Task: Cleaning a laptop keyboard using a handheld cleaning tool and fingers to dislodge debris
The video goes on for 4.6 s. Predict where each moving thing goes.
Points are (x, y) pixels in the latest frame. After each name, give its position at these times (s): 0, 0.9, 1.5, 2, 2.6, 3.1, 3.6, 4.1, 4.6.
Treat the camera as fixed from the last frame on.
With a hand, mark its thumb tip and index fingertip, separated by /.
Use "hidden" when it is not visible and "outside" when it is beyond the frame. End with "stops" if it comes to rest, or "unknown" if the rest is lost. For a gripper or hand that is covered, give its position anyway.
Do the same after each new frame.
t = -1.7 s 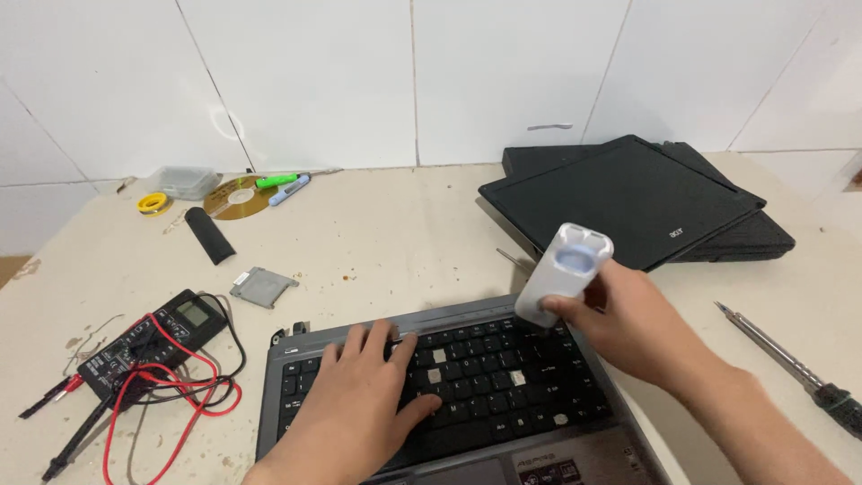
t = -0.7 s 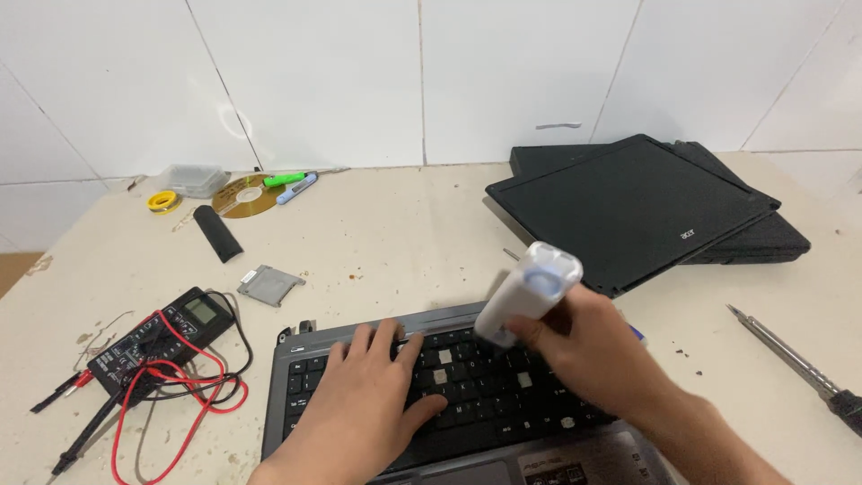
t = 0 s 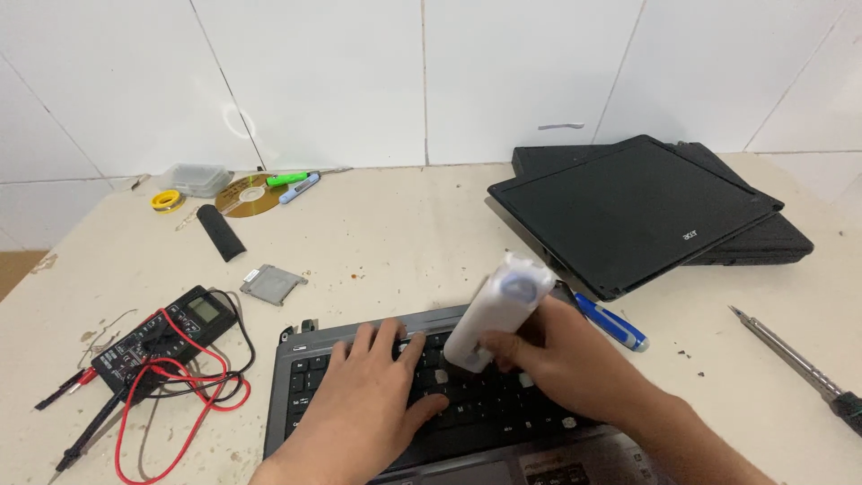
white keyboard cleaning brush: (497, 314) (522, 337) (524, 342) (517, 370) (516, 370) (490, 369) (498, 310) (491, 313) (484, 344)
right hand: (487, 341)/(497, 339) (521, 370)/(515, 365) (518, 380)/(521, 376) (515, 414)/(503, 405) (512, 409)/(511, 408) (485, 404)/(494, 403) (486, 341)/(481, 334) (487, 346)/(484, 325) (492, 376)/(482, 366)

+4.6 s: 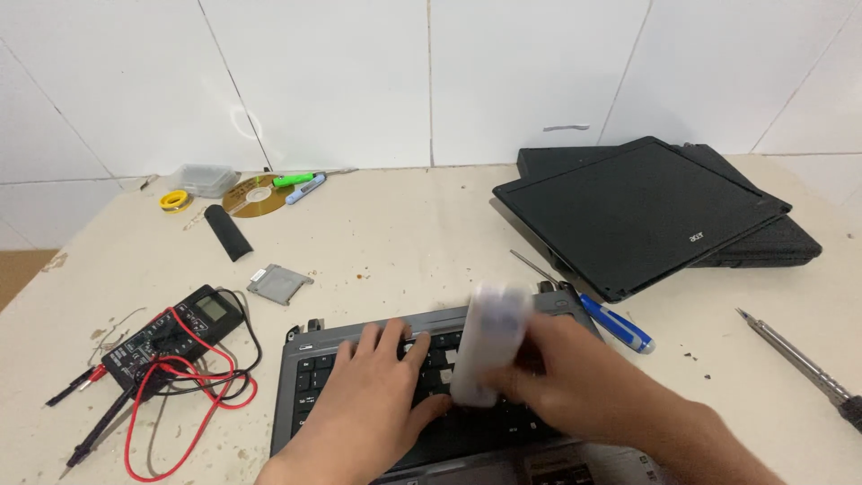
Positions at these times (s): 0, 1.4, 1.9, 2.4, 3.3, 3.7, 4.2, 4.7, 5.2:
white keyboard cleaning brush: (489, 345) (491, 371) (502, 303) (477, 325) (493, 356) (478, 365) (467, 346) (469, 330) (452, 341)
left hand: (445, 401)/(425, 346) (372, 373)/(427, 339) (351, 377)/(400, 338) (359, 372)/(403, 341) (363, 368)/(401, 343) (370, 362)/(399, 348) (372, 365)/(407, 352) (335, 370)/(380, 374) (335, 367)/(390, 368)
right hand: (497, 376)/(487, 367) (487, 415)/(476, 397) (486, 333)/(484, 314) (470, 360)/(469, 349) (485, 398)/(493, 399) (469, 407)/(464, 393) (452, 382)/(454, 366) (457, 365)/(461, 360) (440, 375)/(441, 367)

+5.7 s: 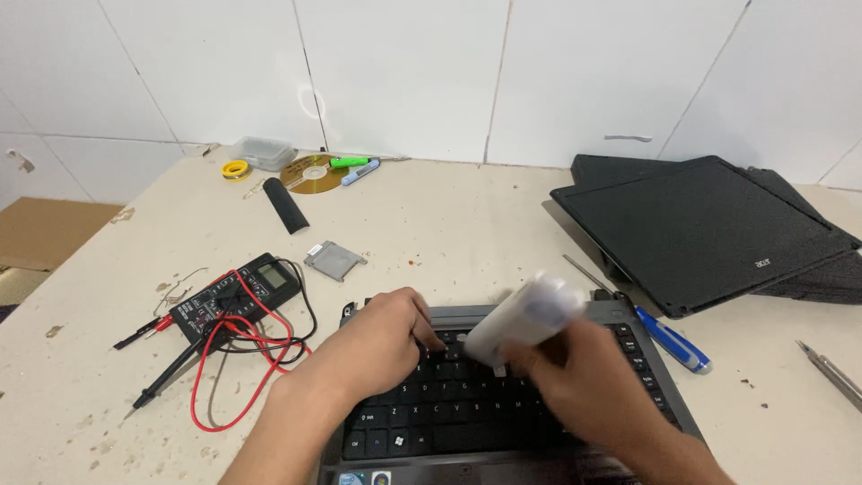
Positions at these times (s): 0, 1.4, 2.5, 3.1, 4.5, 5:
white keyboard cleaning brush: (523, 321) (494, 346) (492, 351) (503, 335) (500, 365) (549, 323)
right hand: (505, 352)/(511, 348) (484, 381)/(492, 375) (478, 394)/(484, 371) (482, 369)/(503, 361) (491, 406)/(488, 394) (541, 357)/(548, 348)

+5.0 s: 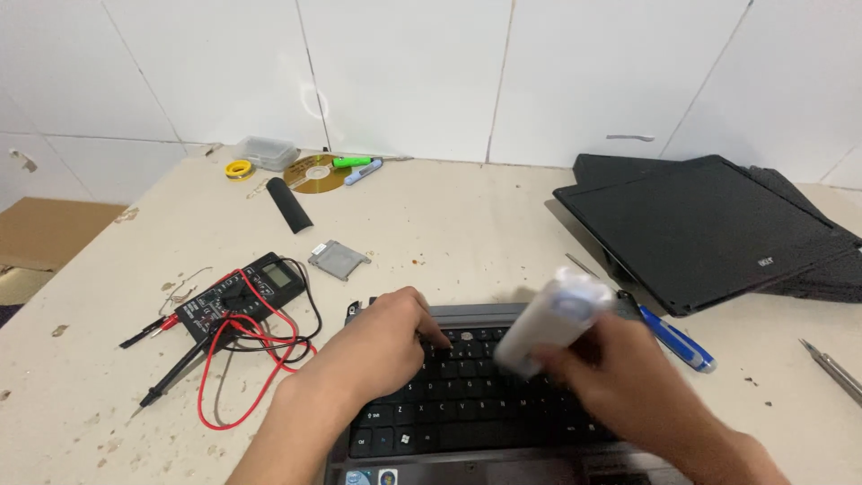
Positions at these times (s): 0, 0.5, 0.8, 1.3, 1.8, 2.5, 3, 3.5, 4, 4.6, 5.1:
white keyboard cleaning brush: (552, 323) (575, 333) (600, 320) (645, 354) (672, 361) (683, 370) (726, 365) (675, 317) (682, 291) (685, 296) (640, 306)
left hand: (396, 345)/(447, 352) (397, 347)/(446, 353) (398, 345)/(446, 351) (398, 339)/(448, 351) (492, 355)/(494, 311) (510, 371)/(510, 316) (511, 368)/(512, 314) (510, 368)/(510, 316) (507, 364)/(512, 313) (494, 357)/(499, 320) (374, 311)/(336, 312)
right hand: (544, 357)/(551, 348) (561, 375)/(564, 360) (578, 351)/(602, 340) (624, 383)/(611, 358) (644, 389)/(624, 366) (661, 409)/(684, 406) (710, 398)/(696, 386) (635, 340)/(645, 348) (652, 309)/(656, 325) (654, 316)/(657, 332) (604, 325)/(591, 303)

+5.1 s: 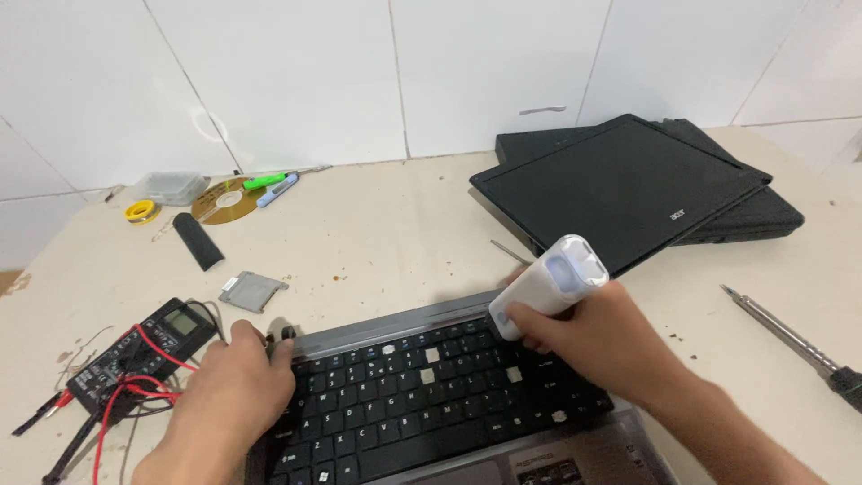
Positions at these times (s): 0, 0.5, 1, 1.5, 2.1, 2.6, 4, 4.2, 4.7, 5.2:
white keyboard cleaning brush: (547, 287) (563, 272) (552, 277) (516, 267) (423, 284) (387, 254) (283, 314) (267, 275) (276, 329) (273, 354)
grey laptop base with black keyboard: (442, 400) (441, 394) (436, 397) (429, 390) (425, 397) (423, 398) (448, 405) (447, 406) (456, 404) (438, 403)
left hand: (288, 342)/(251, 349) (269, 320)/(251, 355) (229, 274)/(258, 314) (225, 262)/(262, 287) (239, 272)/(235, 319) (245, 278)/(237, 328) (260, 282)/(289, 320) (270, 270)/(324, 309) (272, 280)/(300, 307) (302, 287)/(321, 321)
right hand: (514, 313)/(502, 292) (525, 299)/(560, 332) (515, 292)/(510, 294) (493, 287)/(494, 293) (375, 310)/(385, 321) (346, 286)/(370, 297) (232, 342)/(263, 393) (227, 301)/(263, 331) (238, 369)/(261, 396) (238, 438)/(210, 385)

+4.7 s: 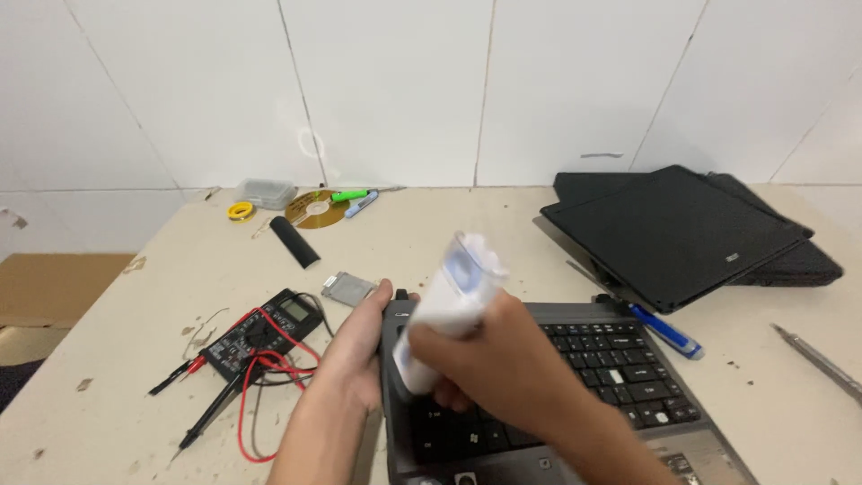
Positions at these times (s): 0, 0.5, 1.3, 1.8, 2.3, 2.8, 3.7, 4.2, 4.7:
white keyboard cleaning brush: (448, 311) (466, 326) (467, 326) (483, 360) (459, 346) (504, 339) (505, 385) (507, 382) (535, 359)
left hand: (387, 280)/(412, 305) (419, 287)/(440, 316) (412, 293)/(427, 316) (417, 285)/(428, 313) (414, 293)/(423, 320) (416, 286)/(424, 305) (418, 290)/(431, 318) (416, 289)/(427, 309) (416, 289)/(424, 307)
right hand: (417, 340)/(437, 362) (445, 385)/(413, 346) (456, 367)/(425, 343) (482, 412)/(435, 373) (447, 390)/(451, 404) (465, 367)/(475, 373) (452, 412)/(458, 403) (449, 400)/(471, 382) (486, 391)/(518, 408)

